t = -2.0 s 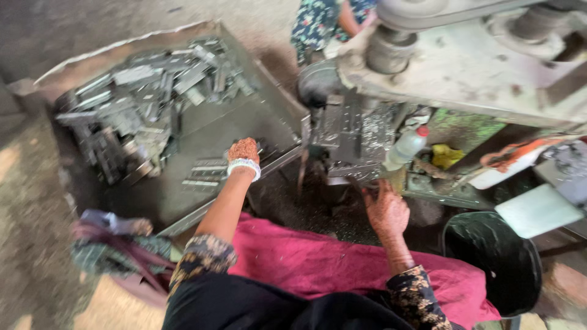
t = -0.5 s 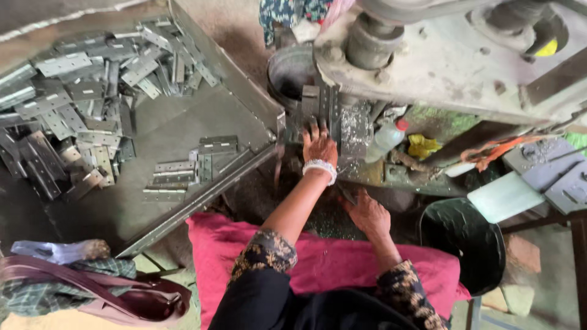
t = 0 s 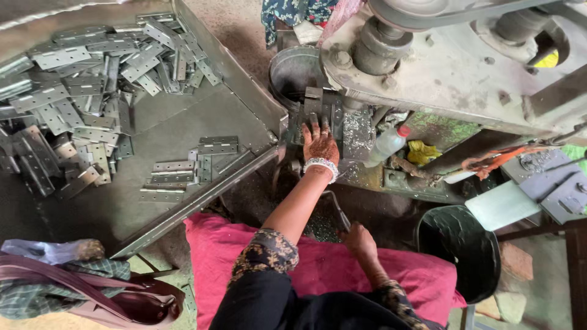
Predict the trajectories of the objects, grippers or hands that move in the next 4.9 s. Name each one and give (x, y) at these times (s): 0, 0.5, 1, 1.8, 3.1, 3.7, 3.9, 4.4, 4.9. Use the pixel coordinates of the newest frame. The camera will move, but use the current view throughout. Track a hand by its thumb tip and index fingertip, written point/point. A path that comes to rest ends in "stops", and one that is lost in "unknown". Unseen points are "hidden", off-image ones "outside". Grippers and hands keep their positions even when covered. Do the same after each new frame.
bent metal lever handle: (341, 215) (344, 213) (343, 212) (354, 186) (345, 209) (345, 200) (343, 215) (342, 190) (345, 194)
steel hinge: (330, 138) (334, 129) (332, 114) (334, 146) (335, 123) (334, 119) (334, 114) stops
steel hinge: (218, 145) (218, 145) (218, 145) (218, 145) (218, 145) (218, 145) (218, 145) (225, 146) (232, 140)
left hand: (329, 144)/(326, 130) (332, 138)/(328, 128) (330, 133)/(329, 122) (334, 160)/(323, 152) (332, 140)/(329, 124) (327, 143)/(323, 134) (325, 138)/(322, 126) (220, 151)/(216, 126) (220, 135)/(221, 136)
right hand: (339, 220)/(356, 218) (338, 221)/(355, 221) (336, 224)/(354, 215) (349, 188)/(367, 178) (342, 213)/(356, 203) (343, 212)/(360, 209) (338, 222)/(355, 218) (352, 188)/(366, 174) (354, 194)/(368, 180)

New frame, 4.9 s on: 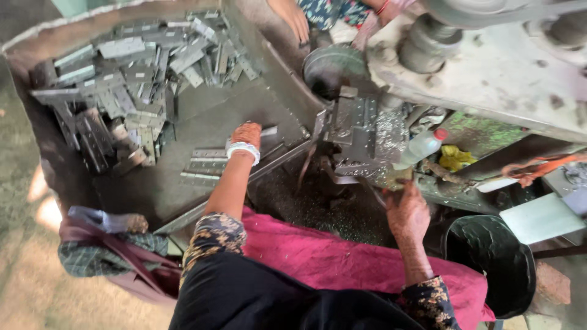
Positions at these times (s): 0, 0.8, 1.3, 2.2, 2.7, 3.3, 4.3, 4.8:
steel hinge: (365, 116) (365, 116) (365, 116) (365, 116) (365, 116) (329, 148) (206, 108) (206, 108)
steel hinge: (266, 133) (357, 146) (360, 140) (360, 136) (360, 137) (362, 139) (358, 147) (265, 101)
steel hinge: (243, 160) (243, 160) (243, 160) (243, 160) (243, 160) (243, 160) (243, 160) (264, 148)
left hand: (255, 127)/(256, 128) (368, 162)/(356, 147) (365, 153)/(355, 142) (366, 151)/(355, 135) (367, 152)/(355, 134) (313, 155)/(312, 145) (354, 165)/(355, 157) (267, 143)/(257, 136)
right hand: (384, 193)/(399, 180) (377, 195)/(393, 185) (370, 199)/(388, 186) (373, 202)/(386, 188) stops

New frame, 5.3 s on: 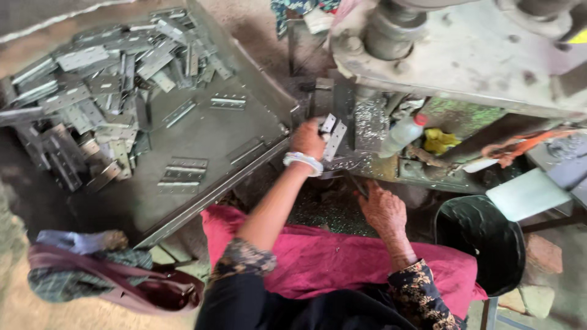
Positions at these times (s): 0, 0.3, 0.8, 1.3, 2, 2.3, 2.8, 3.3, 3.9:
bent metal lever handle: (357, 185) (359, 187) (357, 196) (359, 189) (358, 189) (358, 191) (356, 191) (357, 191) (355, 207)
steel hinge: (332, 136) (343, 141) (341, 138) (340, 134) (340, 134) (339, 136) (341, 129) (343, 123) (345, 114)
left hand: (321, 134)/(318, 127) (349, 157)/(339, 145) (340, 154)/(340, 139) (348, 151)/(339, 134) (347, 158)/(334, 150) (342, 153)/(340, 142) (342, 144)/(337, 137) (344, 140)/(339, 132) (342, 132)/(344, 117)
right hand: (359, 195)/(371, 185) (353, 197)/(367, 183) (353, 207)/(367, 205) (355, 200)/(369, 193) (355, 199)/(368, 192) (355, 201)/(368, 192) (355, 200)/(370, 195) (355, 202)/(368, 202) (357, 212)/(366, 212)

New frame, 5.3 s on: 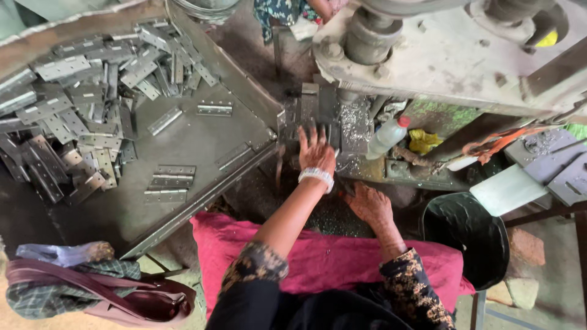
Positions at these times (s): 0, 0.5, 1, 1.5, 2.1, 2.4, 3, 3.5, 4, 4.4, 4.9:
bent metal lever handle: (346, 188) (347, 194) (345, 205) (343, 206) (349, 197) (348, 204) (345, 209) (340, 180) (345, 187) (348, 191) (344, 210)
steel hinge: (330, 136) (330, 132) (332, 123) (330, 114) (330, 106) (328, 106) (331, 104) (330, 108) (330, 108) (330, 108) (329, 102)
steel hinge: (234, 157) (234, 157) (234, 157) (234, 157) (234, 157) (234, 157) (234, 157) (241, 155) (245, 148) (330, 139) (329, 135)
left hand: (332, 152)/(323, 148) (330, 145)/(326, 133) (334, 139)/(329, 127) (325, 132)/(325, 119) (327, 126)/(326, 117) (320, 129)/(320, 119) (329, 126)/(329, 118) (246, 155)/(231, 134) (248, 153)/(243, 141) (336, 148)/(323, 133) (330, 146)/(324, 134)
right hand: (342, 195)/(357, 190) (344, 206)/(357, 207) (344, 213)/(356, 213) (341, 214)/(354, 215) (345, 208)/(358, 206) (346, 213)/(357, 214) (343, 218)/(355, 217) (351, 193)/(362, 184) (347, 197)/(358, 186) (349, 205)/(359, 190) (340, 221)/(352, 215)

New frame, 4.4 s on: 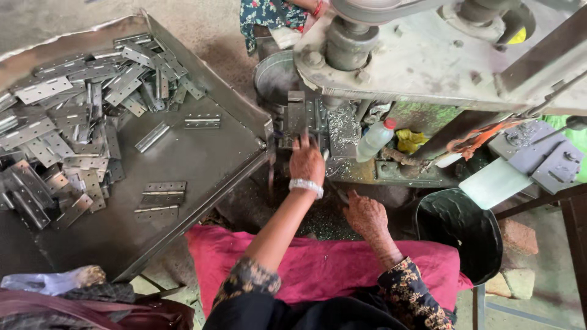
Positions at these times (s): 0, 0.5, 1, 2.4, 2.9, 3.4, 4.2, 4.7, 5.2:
bent metal lever handle: (341, 195) (338, 214) (338, 210) (344, 195) (342, 198) (337, 211) (339, 209) (342, 191) (341, 190)
steel hinge: (202, 121) (202, 121) (202, 121) (202, 121) (202, 121) (202, 121) (202, 121) (202, 121) (219, 137)
steel hinge: (319, 145) (318, 141) (317, 137) (328, 129) (319, 133) (318, 127) (317, 111) stops
left hand: (325, 153)/(312, 139) (320, 151)/(313, 140) (317, 148)/(317, 133) (334, 142)/(332, 135) (324, 150)/(315, 145) (319, 144)/(316, 138) (317, 135)/(312, 126) (230, 148)/(225, 138) (216, 144)/(214, 144)
right hand: (343, 208)/(352, 193) (335, 225)/(347, 219) (334, 218)/(346, 217) (345, 204)/(357, 193) (338, 212)/(355, 211) (339, 214)/(351, 213) (342, 214)/(352, 210) (347, 204)/(359, 196) (346, 203)/(357, 193)

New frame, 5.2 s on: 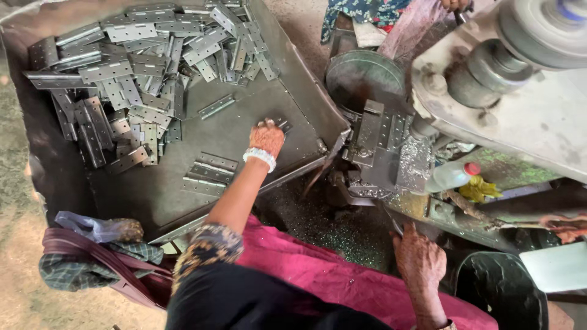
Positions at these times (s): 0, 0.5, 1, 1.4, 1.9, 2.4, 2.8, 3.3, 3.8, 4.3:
bent metal lever handle: (392, 220) (387, 217) (391, 222) (386, 218) (384, 218) (376, 238) (378, 239) (377, 237) (379, 236) (387, 222)
steel hinge: (216, 106) (216, 106) (216, 109) (275, 146) (380, 166) (384, 152) (384, 154) (386, 154) (387, 147) (393, 156)
steel hinge: (280, 126) (285, 78) (227, 104) (273, 137) (371, 159) (376, 147) (379, 140) (381, 133) (385, 124) hidden
left hand: (276, 133)/(273, 132) (296, 83)/(274, 83) (233, 104)/(229, 100) (272, 144)/(267, 138) (379, 185)/(367, 172) (377, 175)/(373, 164) (381, 167)/(379, 158) (379, 160)/(378, 149) (381, 153)/(380, 142) (397, 167)/(397, 161)
right hand: (394, 236)/(408, 230) (393, 234)/(408, 228) (394, 239)/(410, 233) (392, 236)/(403, 223) (396, 236)/(400, 225) (374, 252)/(386, 249) (373, 246)/(386, 247) (373, 248)/(386, 246) (378, 252)/(389, 246) (398, 236)/(403, 222)

